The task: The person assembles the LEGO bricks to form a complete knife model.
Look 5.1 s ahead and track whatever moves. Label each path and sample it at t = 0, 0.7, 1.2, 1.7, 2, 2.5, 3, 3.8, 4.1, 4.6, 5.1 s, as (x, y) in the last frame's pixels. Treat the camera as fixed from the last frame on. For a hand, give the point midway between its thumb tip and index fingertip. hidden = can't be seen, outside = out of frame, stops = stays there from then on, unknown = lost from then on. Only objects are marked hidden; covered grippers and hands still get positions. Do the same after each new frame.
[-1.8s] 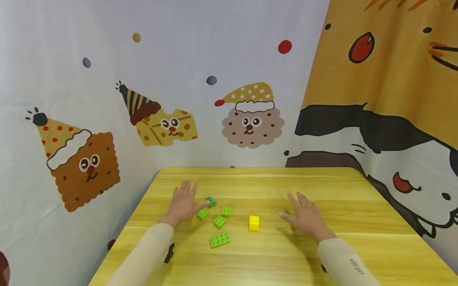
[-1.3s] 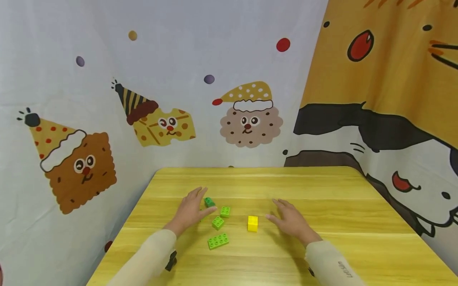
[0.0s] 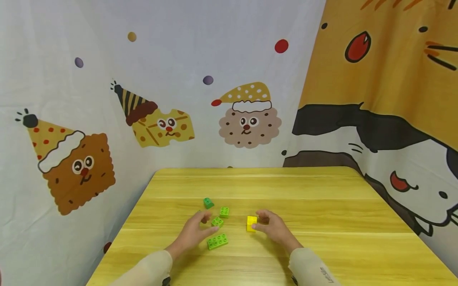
long lime green 2x4 LEGO plate: (218, 241) (218, 241) (218, 241) (218, 241) (217, 240) (218, 239) (218, 232) (229, 217) (236, 213) (243, 213) (250, 215)
left hand: (216, 221) (215, 231) (216, 238) (218, 245) (217, 246) (218, 242) (218, 235) (228, 220) (234, 216) (242, 215) (248, 217)

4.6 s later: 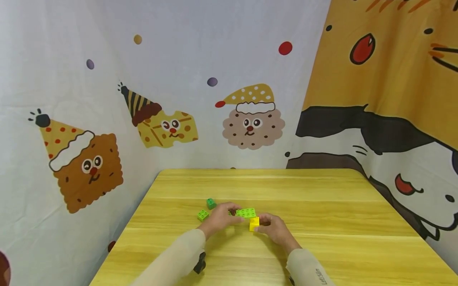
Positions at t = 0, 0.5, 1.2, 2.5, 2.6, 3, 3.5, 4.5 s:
long lime green 2x4 LEGO plate: (245, 213) (252, 215) stops
left hand: (245, 215) (251, 218) (253, 220) stops

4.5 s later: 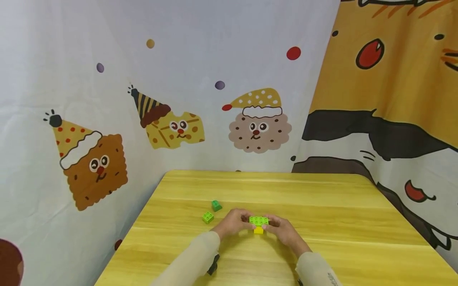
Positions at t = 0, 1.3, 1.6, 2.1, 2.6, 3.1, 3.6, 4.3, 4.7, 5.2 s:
left hand: (257, 225) (257, 225) (257, 226) (257, 225) (257, 226) (249, 215) (232, 204) (211, 207) (207, 215) (208, 219)

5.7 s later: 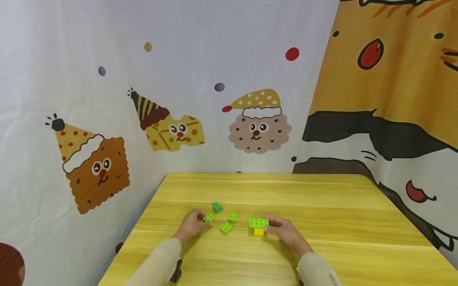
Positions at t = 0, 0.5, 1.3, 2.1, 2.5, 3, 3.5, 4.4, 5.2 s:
small lime green 2x2 LEGO brick: (208, 218) (208, 216) (218, 206) (238, 205) (246, 208) (255, 213) (258, 216) stops
left hand: (210, 222) (208, 220) (218, 207) (239, 207) (247, 210) (256, 216) (259, 220) (261, 222) (262, 223)

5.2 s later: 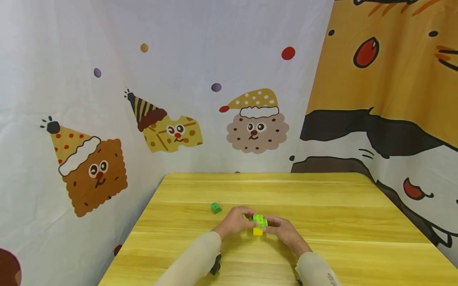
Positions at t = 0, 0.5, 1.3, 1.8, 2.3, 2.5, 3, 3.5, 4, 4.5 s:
left hand: (260, 223) (260, 221) (260, 221) (260, 221) (259, 221) (256, 219) (246, 211) (232, 210) (222, 217) (224, 223)

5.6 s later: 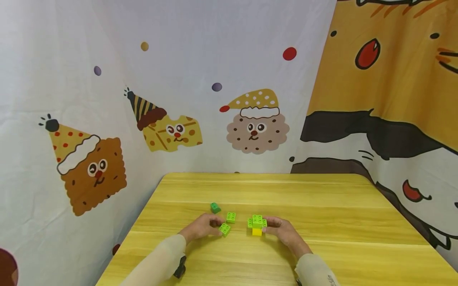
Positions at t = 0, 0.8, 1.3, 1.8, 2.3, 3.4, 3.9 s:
small lime green 2x2 LEGO brick: (225, 229) (225, 228) (227, 220) (232, 212) (237, 208) (250, 206) (255, 209)
left hand: (225, 230) (225, 230) (226, 222) (232, 214) (237, 209) (250, 208) (255, 211)

